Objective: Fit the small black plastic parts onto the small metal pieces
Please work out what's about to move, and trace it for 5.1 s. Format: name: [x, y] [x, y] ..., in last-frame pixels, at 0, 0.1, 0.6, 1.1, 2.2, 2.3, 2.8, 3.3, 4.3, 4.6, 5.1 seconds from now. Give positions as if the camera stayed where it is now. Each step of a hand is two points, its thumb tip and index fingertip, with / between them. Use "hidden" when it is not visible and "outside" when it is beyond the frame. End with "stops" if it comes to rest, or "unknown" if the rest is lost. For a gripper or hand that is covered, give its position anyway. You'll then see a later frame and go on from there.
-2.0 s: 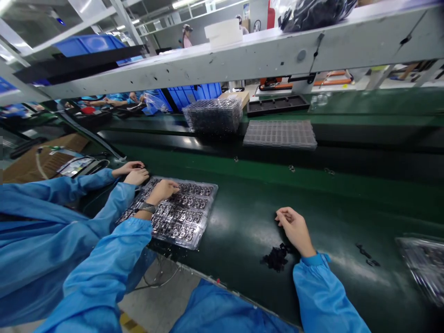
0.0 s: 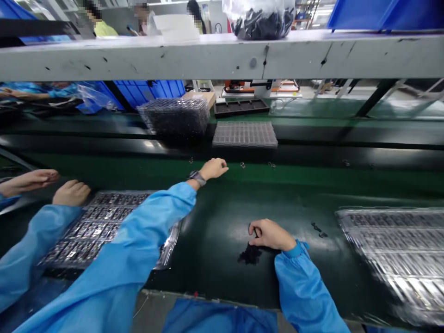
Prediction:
small metal piece: [243, 166] [243, 166] [238, 161] [235, 181] [234, 193] [234, 192] [234, 193] [235, 194] [236, 193] [241, 197] [245, 200]
small black plastic part: hidden hidden hidden hidden hidden hidden [238, 222] [245, 208] [247, 210] [248, 211] [253, 205]
left hand: [228, 170]/[224, 168] [239, 165]/[233, 165] [242, 163]/[239, 160] [234, 183]/[234, 180] [234, 196]/[236, 191] [235, 196]/[236, 191] [234, 197]/[236, 192] [237, 198]/[237, 193] [238, 199]/[238, 193] [241, 202]/[241, 196] [247, 206]/[246, 200]
right hand: [251, 244]/[251, 236] [253, 247]/[251, 240] [252, 252]/[249, 244] [251, 252]/[250, 249] [244, 234]/[248, 232] [240, 231]/[246, 229] [242, 215]/[245, 216] [253, 203]/[253, 203] [254, 203]/[256, 204] stops

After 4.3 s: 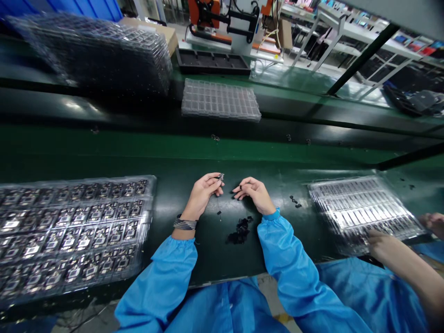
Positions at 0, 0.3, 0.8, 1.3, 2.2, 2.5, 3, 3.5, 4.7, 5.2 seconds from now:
small metal piece: [221, 177] [226, 180] [231, 184] [234, 185] [232, 185] [233, 186] [234, 188] [233, 187] [234, 187] [1, 212]
small black plastic part: [233, 193] [234, 194] [240, 187] [240, 186] [238, 188] [238, 187] [238, 187] [237, 186] [237, 185] hidden
left hand: [223, 183]/[222, 176] [227, 186]/[226, 178] [235, 190]/[231, 182] [237, 191]/[234, 184] [235, 189]/[233, 182] [237, 191]/[235, 185] [238, 193]/[236, 187] [238, 193]/[236, 185] [236, 192]/[236, 185] [13, 214]/[2, 216]

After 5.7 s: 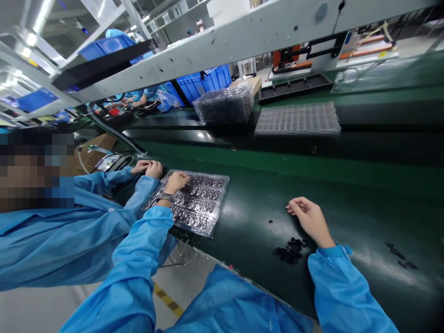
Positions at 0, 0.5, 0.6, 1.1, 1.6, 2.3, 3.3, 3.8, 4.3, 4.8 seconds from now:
small metal piece: [314, 150] [314, 150] [314, 150] [314, 150] [314, 150] hidden [280, 180] stops
small black plastic part: hidden hidden hidden hidden hidden [277, 210] [289, 204] stops
left hand: [190, 179]/[187, 180] [186, 179]/[187, 179] [186, 180]/[188, 179] [187, 179]/[189, 177] [255, 163]/[257, 162] [295, 145]/[289, 145] [278, 189]/[278, 184] [283, 196]/[283, 190] stops
right hand: [289, 201]/[289, 205] [289, 201]/[289, 206] [289, 201]/[290, 205] [285, 204]/[286, 208] [272, 223]/[271, 223] [281, 213]/[274, 211] [294, 199]/[297, 198] stops

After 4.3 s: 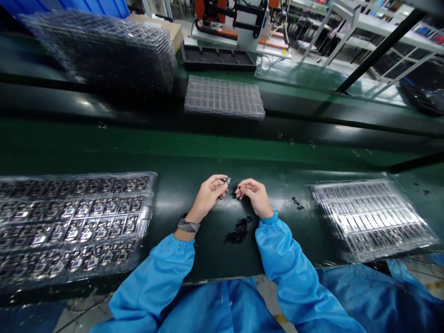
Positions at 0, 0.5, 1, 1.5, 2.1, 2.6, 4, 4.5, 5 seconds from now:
small metal piece: [227, 180] [229, 180] [230, 183] [255, 182] [239, 186] [240, 187] [240, 166] [251, 165] [261, 164]
left hand: [229, 185]/[227, 178] [229, 185]/[227, 179] [231, 188]/[230, 181] [233, 189]/[230, 182] [234, 192]/[234, 184] stops
right hand: [239, 187]/[239, 187] [239, 187]/[241, 185] [239, 187]/[241, 185] [237, 188]/[241, 186] [236, 191]/[239, 189] [236, 190]/[239, 186] [336, 151]/[345, 154] [334, 151]/[340, 153] [326, 144]/[329, 142]

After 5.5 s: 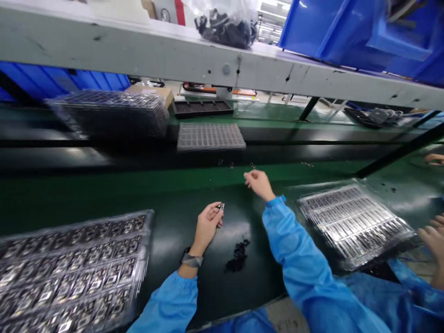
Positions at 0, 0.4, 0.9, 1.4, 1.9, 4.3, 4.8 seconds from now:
small metal piece: [221, 206] [221, 209] [223, 210] [84, 250] [156, 222] [235, 207] [234, 207]
clear plastic tray: hidden hidden hidden hidden hidden [23, 285] [41, 301]
left hand: [224, 211]/[221, 204] [226, 213]/[224, 206] [227, 213]/[226, 205] [97, 258]/[86, 247] [163, 229]/[157, 220] outside outside
right hand: [244, 173]/[245, 179] [222, 208]/[226, 212] [229, 208]/[227, 211] [228, 209]/[227, 212] [227, 213]/[221, 214] [235, 206]/[235, 207] [233, 206]/[235, 208]

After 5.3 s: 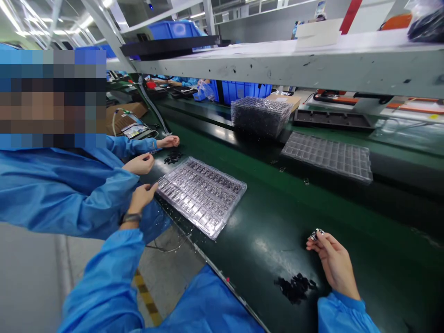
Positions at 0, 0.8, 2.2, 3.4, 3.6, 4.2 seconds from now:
small metal piece: [316, 235] [283, 235] hidden hidden hidden hidden
small metal piece: [306, 181] [306, 181] [306, 181] [315, 192] [317, 194] [309, 220]
left hand: [160, 189]/[156, 191] [277, 241]/[281, 235] [268, 182]/[265, 183] unknown
right hand: [318, 234]/[315, 238] [283, 235]/[283, 242] [285, 262]/[287, 260] [289, 251]/[294, 254] [307, 245]/[308, 245] [316, 237]/[318, 241]

